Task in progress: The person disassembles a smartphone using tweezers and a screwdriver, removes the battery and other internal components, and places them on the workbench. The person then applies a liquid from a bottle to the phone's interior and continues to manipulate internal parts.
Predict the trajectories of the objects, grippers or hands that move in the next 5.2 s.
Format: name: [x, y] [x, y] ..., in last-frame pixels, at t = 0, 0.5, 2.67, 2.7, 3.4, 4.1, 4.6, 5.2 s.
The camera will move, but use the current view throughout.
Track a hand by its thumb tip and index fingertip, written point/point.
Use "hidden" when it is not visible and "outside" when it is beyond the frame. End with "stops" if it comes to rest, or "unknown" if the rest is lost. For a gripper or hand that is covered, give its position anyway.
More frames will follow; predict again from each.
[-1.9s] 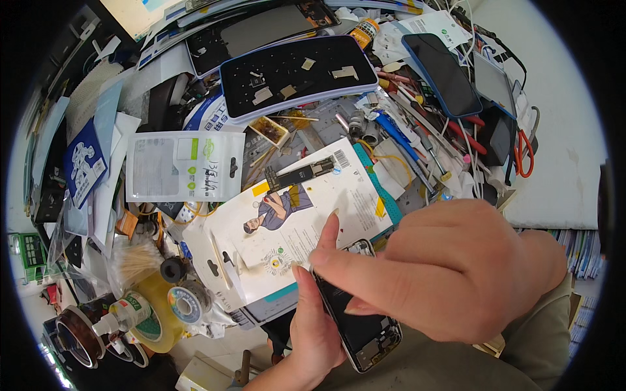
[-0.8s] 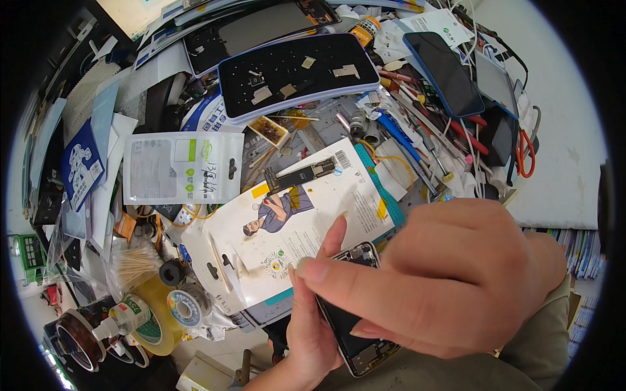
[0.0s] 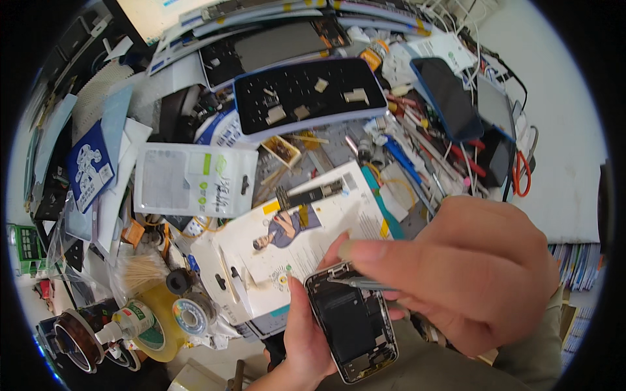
opened smartphone chassis with black battery: [350, 323] [322, 325] [306, 323] [307, 323] [314, 327] [332, 350] [329, 348] [325, 345]
slim dark grey screwdriver: [370, 284] [307, 92] [349, 87] [358, 95] [289, 290] hidden hidden hidden
left hand: [290, 272]/[341, 235] [250, 287]/[324, 252] [236, 287]/[296, 244] [237, 288]/[297, 244] [233, 296]/[307, 251] [269, 286]/[316, 262] [246, 292]/[294, 274] [247, 303]/[305, 267]
right hand: [405, 285]/[368, 243] [325, 85]/[276, 46] [321, 78]/[313, 104] [336, 81]/[320, 107] [340, 293]/[294, 290] [343, 300]/[290, 285] [337, 289]/[286, 277] [337, 278]/[288, 267]

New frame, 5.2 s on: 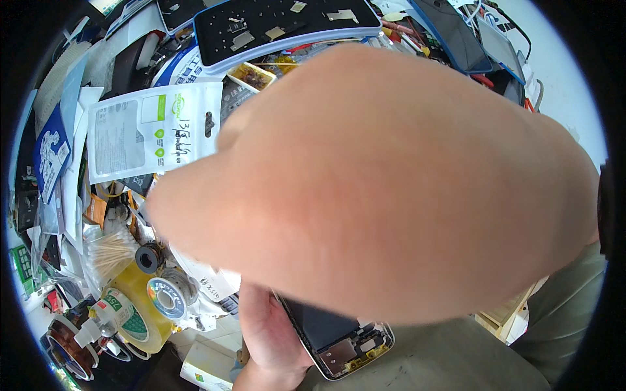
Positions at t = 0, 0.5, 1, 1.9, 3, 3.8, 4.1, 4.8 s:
opened smartphone chassis with black battery: [328, 323] [325, 314] [325, 307] [322, 306] [324, 291] stops
slim dark grey screwdriver: hidden hidden hidden hidden outside outside outside [246, 5]
left hand: [224, 276]/[292, 222] [233, 272]/[296, 219] [241, 256]/[308, 220] [239, 249]/[312, 210] [245, 245]/[311, 198] [251, 244]/[319, 201] unknown
right hand: [336, 233]/[266, 222] [329, 236]/[261, 224] [318, 237]/[247, 223] [298, 232]/[227, 216] outside outside outside [229, 33]/[227, 28]

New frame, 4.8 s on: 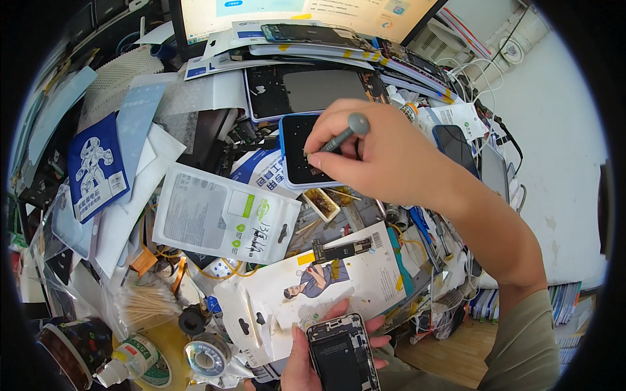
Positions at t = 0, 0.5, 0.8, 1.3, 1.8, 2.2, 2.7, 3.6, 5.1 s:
opened smartphone chassis with black battery: [342, 360] [342, 362] [342, 363] [341, 364] [336, 366] [330, 364] [332, 373] [325, 379] [325, 377]
slim dark grey screwdriver: [338, 140] [344, 148] [361, 132] [444, 166] [479, 202] [444, 208] [439, 213] hidden hidden
right hand: [319, 160]/[316, 153] [315, 165]/[316, 164] [323, 150]/[323, 151] [432, 144]/[410, 167] [468, 188]/[455, 197] [444, 225]/[448, 213] [455, 244]/[458, 239] [384, 368]/[388, 352] [369, 364]/[360, 329]

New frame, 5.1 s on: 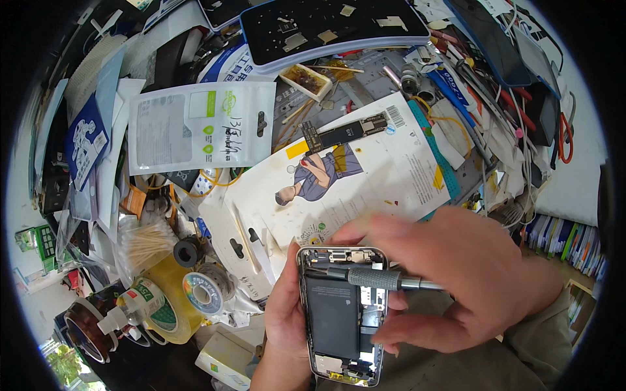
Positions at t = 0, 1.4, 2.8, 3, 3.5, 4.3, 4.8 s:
opened smartphone chassis with black battery: [342, 316] [344, 313] [347, 313] [349, 313] [359, 302] [362, 294] [364, 305]
silver screwdriver with grey grip and gold cap: [393, 282] [390, 269] [395, 271] [432, 260] outside [311, 23] [336, 49]
left hand: [270, 252]/[345, 215] [279, 246]/[362, 215] [283, 245]/[369, 218] [285, 246]/[367, 221] [306, 250]/[377, 233] [307, 252]/[390, 236] [308, 246]/[380, 226]
right hand: [391, 303]/[368, 244] [395, 282]/[369, 222] [403, 283]/[376, 230] [439, 259]/[409, 190] [356, 0]/outside [294, 53]/[278, 46] [313, 66]/[297, 59]

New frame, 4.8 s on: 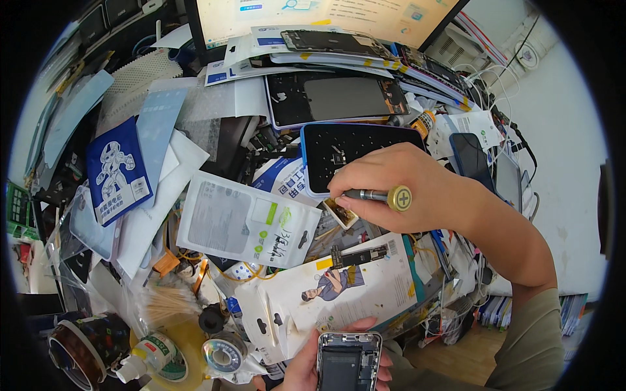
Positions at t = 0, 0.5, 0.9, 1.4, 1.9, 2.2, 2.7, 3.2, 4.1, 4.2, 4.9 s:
opened smartphone chassis with black battery: [348, 369] [343, 370] [361, 372] [375, 382] [374, 387] [367, 384] [358, 385] [352, 383] [371, 383] [371, 382] [394, 390]
silver screwdriver with grey grip and gold cap: [372, 195] [433, 148] [474, 256] [479, 271] [485, 272] [458, 229] hidden hidden hidden hidden hidden
curved metal tweezers: hidden hidden hidden hidden hidden hidden hidden hidden [460, 236] [461, 239] [476, 354]
left hand: [310, 326]/[362, 315] [298, 324]/[352, 310] [298, 334]/[361, 304] [317, 348]/[363, 308] [317, 353]/[370, 319] [314, 360]/[361, 324] [346, 373]/[350, 326] [347, 377]/[344, 328] [370, 363]/[374, 339] [371, 362]/[373, 337] [396, 373]/[380, 347]
right hand: [352, 203]/[341, 193] [404, 161]/[393, 168] [477, 237]/[455, 255] [478, 261]/[460, 271] [482, 261]/[464, 270] [460, 243]/[460, 225] [461, 237]/[464, 224] [450, 250]/[453, 228] [464, 254]/[465, 247] [466, 257]/[467, 250] [465, 364]/[453, 354]

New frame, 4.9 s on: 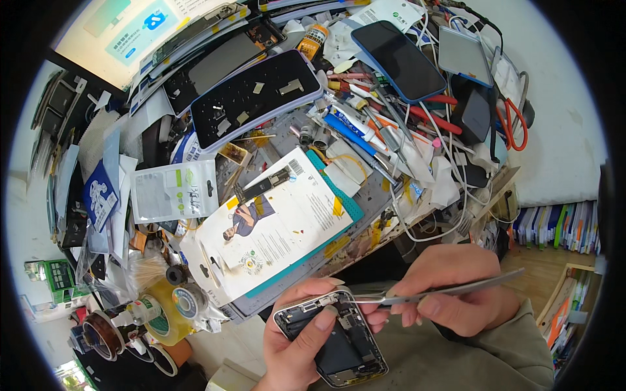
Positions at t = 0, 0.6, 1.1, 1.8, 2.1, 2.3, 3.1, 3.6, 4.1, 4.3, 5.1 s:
opened smartphone chassis with black battery: [332, 337] [333, 336] [336, 341] [337, 343] [337, 341] [337, 340] [337, 341] [338, 340] [320, 341] stops
curved metal tweezers: [435, 292] [433, 307] [432, 296] [430, 297] [435, 302] [434, 306] [433, 286] [431, 280] [434, 271] [435, 274] [422, 278]
left hand: [321, 314]/[312, 282] [325, 313]/[311, 283] [328, 318]/[318, 286] [333, 320]/[324, 288] [332, 316]/[324, 284] [332, 317]/[322, 285] [330, 316]/[323, 283] [326, 308]/[325, 277] [283, 294]/[329, 274] [280, 294]/[329, 287] [289, 288]/[326, 281]
right hand: [419, 308]/[391, 290] [403, 319]/[387, 298] [418, 308]/[390, 299] [419, 313]/[392, 299] [413, 318]/[394, 298] [410, 321]/[391, 298] [425, 293]/[390, 287] [415, 282]/[386, 281] [392, 295]/[381, 278] [390, 301]/[381, 278] [383, 294]/[368, 271]

